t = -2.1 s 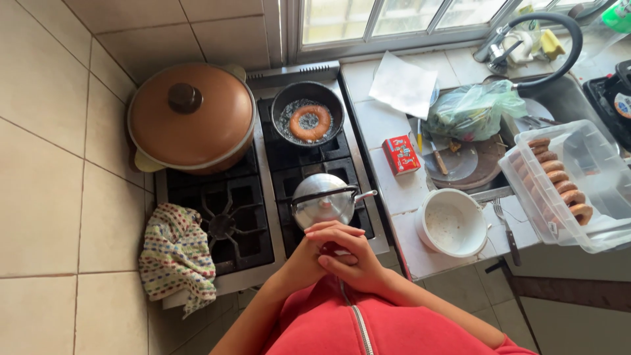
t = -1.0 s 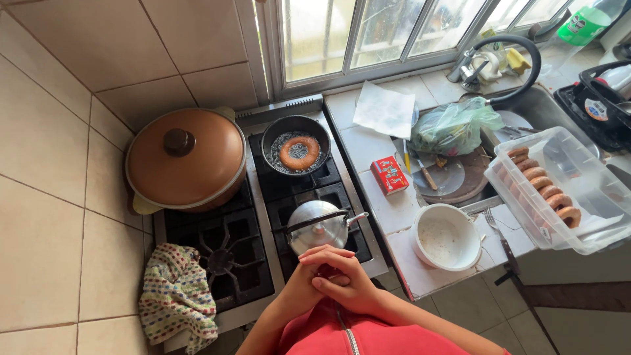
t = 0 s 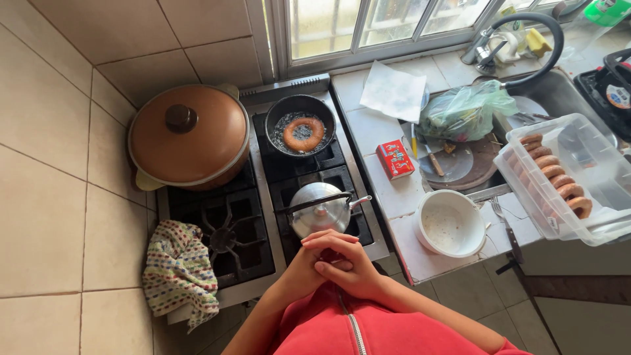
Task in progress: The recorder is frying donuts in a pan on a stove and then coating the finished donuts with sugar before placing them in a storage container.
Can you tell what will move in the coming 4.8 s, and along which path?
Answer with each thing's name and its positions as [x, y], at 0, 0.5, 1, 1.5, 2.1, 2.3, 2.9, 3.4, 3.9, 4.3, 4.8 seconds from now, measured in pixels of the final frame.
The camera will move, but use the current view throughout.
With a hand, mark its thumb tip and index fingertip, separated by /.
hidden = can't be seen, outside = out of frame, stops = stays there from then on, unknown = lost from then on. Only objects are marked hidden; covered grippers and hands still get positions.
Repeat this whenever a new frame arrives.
black-handled metal fork: [507, 229] [507, 229] [507, 229] [507, 229] [498, 222] [518, 215] [324, 135] [308, 128] [307, 125] [318, 130] [329, 116]
golden-brown fried donut: [304, 134] [304, 134] [304, 134] [304, 134] [304, 134] [304, 134] [304, 134] [287, 132] [286, 130] [301, 136] [298, 134]
left hand: [348, 266]/[355, 243] [349, 264]/[355, 242] [349, 262]/[357, 239] [302, 243]/[308, 228] [283, 234]/[286, 226] [283, 232]/[287, 225] [281, 242]/[286, 236] [271, 257]/[276, 251] [276, 259]/[282, 252] [277, 261]/[281, 255] [289, 306]/[290, 304]
right hand: [319, 266]/[308, 247] [320, 265]/[309, 247] [322, 261]/[311, 246] [439, 185]/[438, 177] [505, 234]/[510, 232] [514, 220]/[521, 220] [336, 132]/[337, 132] [323, 130]/[322, 126] [333, 131]/[329, 124] [340, 130]/[337, 125] [343, 115]/[343, 112]

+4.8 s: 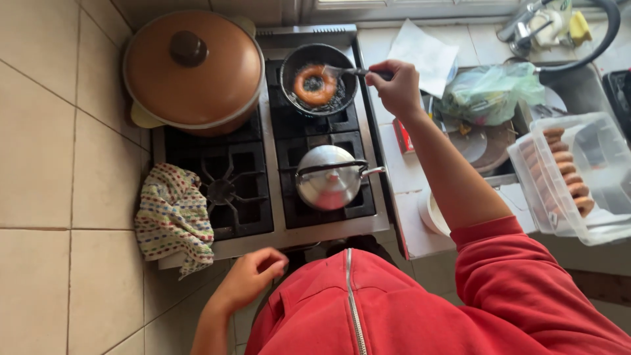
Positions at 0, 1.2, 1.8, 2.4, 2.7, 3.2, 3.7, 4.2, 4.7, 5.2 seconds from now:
black-handled metal fork: [355, 71] [395, 104] [376, 99] [371, 98] [372, 98] [374, 97] [371, 100] [376, 97] [371, 95] [370, 94]
golden-brown fried donut: [315, 86] [328, 94] stops
left hand: [281, 261]/[282, 259] [311, 227]/[302, 226] [311, 226]/[304, 226] [309, 231]/[307, 236] [307, 232]/[306, 236] [308, 231]/[307, 238] [306, 233]/[306, 239] [309, 225]/[304, 234] stops
right hand: [368, 74]/[369, 70] [384, 96]/[383, 95] [378, 92]/[377, 86] [374, 92]/[372, 87] [374, 92]/[372, 87] [375, 92]/[373, 87] [375, 92]/[373, 87] [371, 88]/[369, 92] [372, 87]/[370, 82] [371, 87]/[370, 81]

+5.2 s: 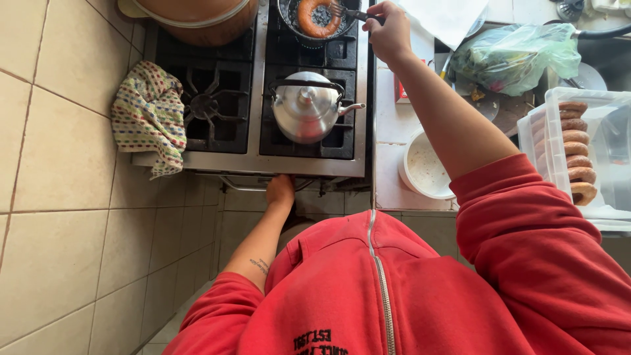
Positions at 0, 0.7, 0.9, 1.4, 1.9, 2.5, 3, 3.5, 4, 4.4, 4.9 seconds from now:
black-handled metal fork: [355, 14] [359, 10] [368, 11] [337, 19] [327, 24] [342, 0] outside [357, 13] [358, 10] [357, 7] outside
golden-brown fried donut: [319, 16] [319, 16] [319, 16] [317, 18] [286, 8] outside outside outside outside outside outside
left hand: [292, 172]/[287, 181] [294, 185]/[284, 182] [286, 202]/[284, 206] [267, 164]/[274, 163] [242, 151]/[248, 148] [245, 150]/[250, 149] [239, 148]/[244, 146] [245, 140]/[253, 136] [245, 142]/[253, 140] stops
right hand: [368, 17]/[368, 11] [374, 16]/[374, 9] [380, 11]/[383, 9] [349, 14]/[348, 13] [346, 27]/[340, 21] [373, 6]/outside [385, 4]/outside [380, 26]/[376, 17] [378, 30]/[374, 20] [377, 23]/[373, 14] [376, 19]/[371, 8]

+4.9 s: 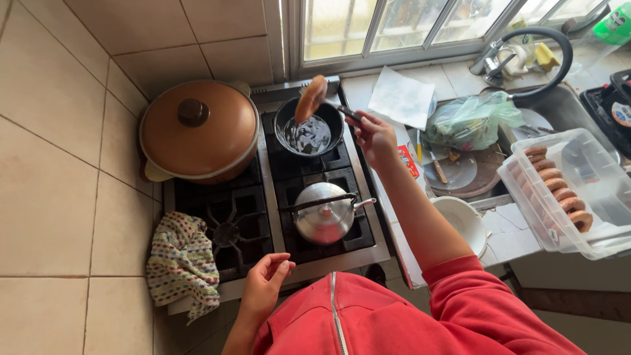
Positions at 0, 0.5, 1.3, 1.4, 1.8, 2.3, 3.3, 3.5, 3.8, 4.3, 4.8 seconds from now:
black-handled metal fork: [341, 108] [337, 109] [423, 92] [429, 98] [405, 97] [486, 186] hidden hidden hidden hidden hidden
golden-brown fried donut: [311, 100] [313, 101] [410, 74] [414, 81] [393, 81] [386, 93] stops
left hand: [286, 262]/[289, 256] [287, 260]/[291, 254] [293, 263]/[294, 248] [292, 264]/[295, 245] [304, 272]/[309, 249] [350, 256]/[360, 241] outside outside outside outside outside
right hand: [364, 120]/[357, 112] [363, 122]/[356, 114] [445, 100]/[441, 94] [446, 102]/[442, 97] [426, 100]/[423, 95] [489, 198]/[490, 195] outside outside outside unknown

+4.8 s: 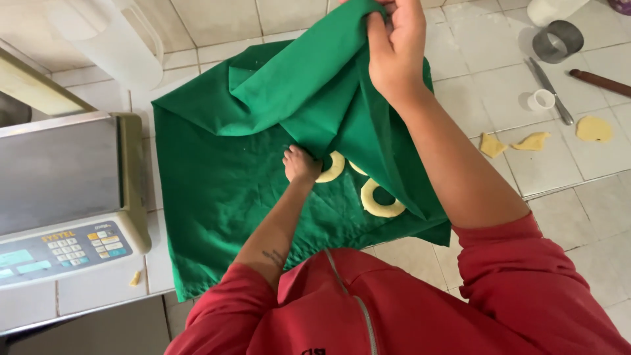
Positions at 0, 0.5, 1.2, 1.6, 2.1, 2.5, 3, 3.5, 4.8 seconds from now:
green cloth: [301, 148] [303, 178] outside outside hidden hidden hidden hidden hidden
pale raw dough ring: [327, 166] [298, 177] outside outside hidden hidden hidden hidden hidden
left hand: [321, 159]/[298, 151] [293, 168]/[292, 169] outside outside unknown
right hand: [372, 9]/outside [337, 64]/[332, 61] outside outside unknown

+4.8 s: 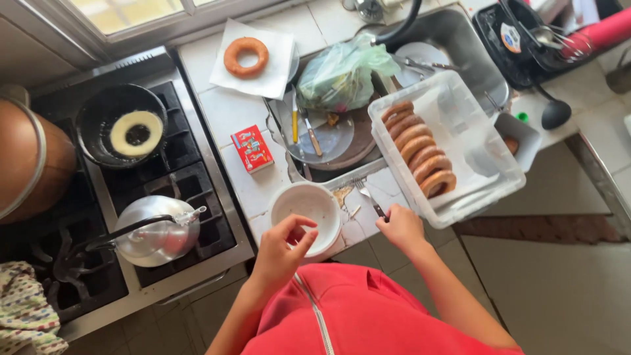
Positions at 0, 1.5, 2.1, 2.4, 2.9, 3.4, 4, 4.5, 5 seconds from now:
black-handled metal fork: [372, 200] [282, 54] [334, 206] [328, 218] [369, 199] [373, 201] [382, 207] stops
golden-brown fried donut: [246, 57] [265, 54] [306, 208] [296, 212] [290, 180] [324, 193] [307, 157] [302, 164] [285, 184]
white plastic sugar bowl: [306, 217] [306, 217] [312, 219] [312, 217] [290, 190] [328, 190] [310, 150] [301, 157] [280, 177]
left hand: [314, 232]/[312, 227] [259, 234]/[257, 230] [282, 236]/[274, 236] [283, 236]/[277, 237] [264, 212]/[261, 209] [279, 206]/[278, 204] [238, 207]/[253, 207] [237, 213]/[252, 210] [275, 224]/[246, 190]
right hand: [381, 218]/[389, 217] [331, 59]/[320, 61] [369, 204]/[360, 204] [359, 220]/[353, 217] [394, 214]/[391, 212] [378, 188]/[370, 158] [335, 183]/[344, 155] [333, 185]/[348, 152] [318, 207]/[328, 166]

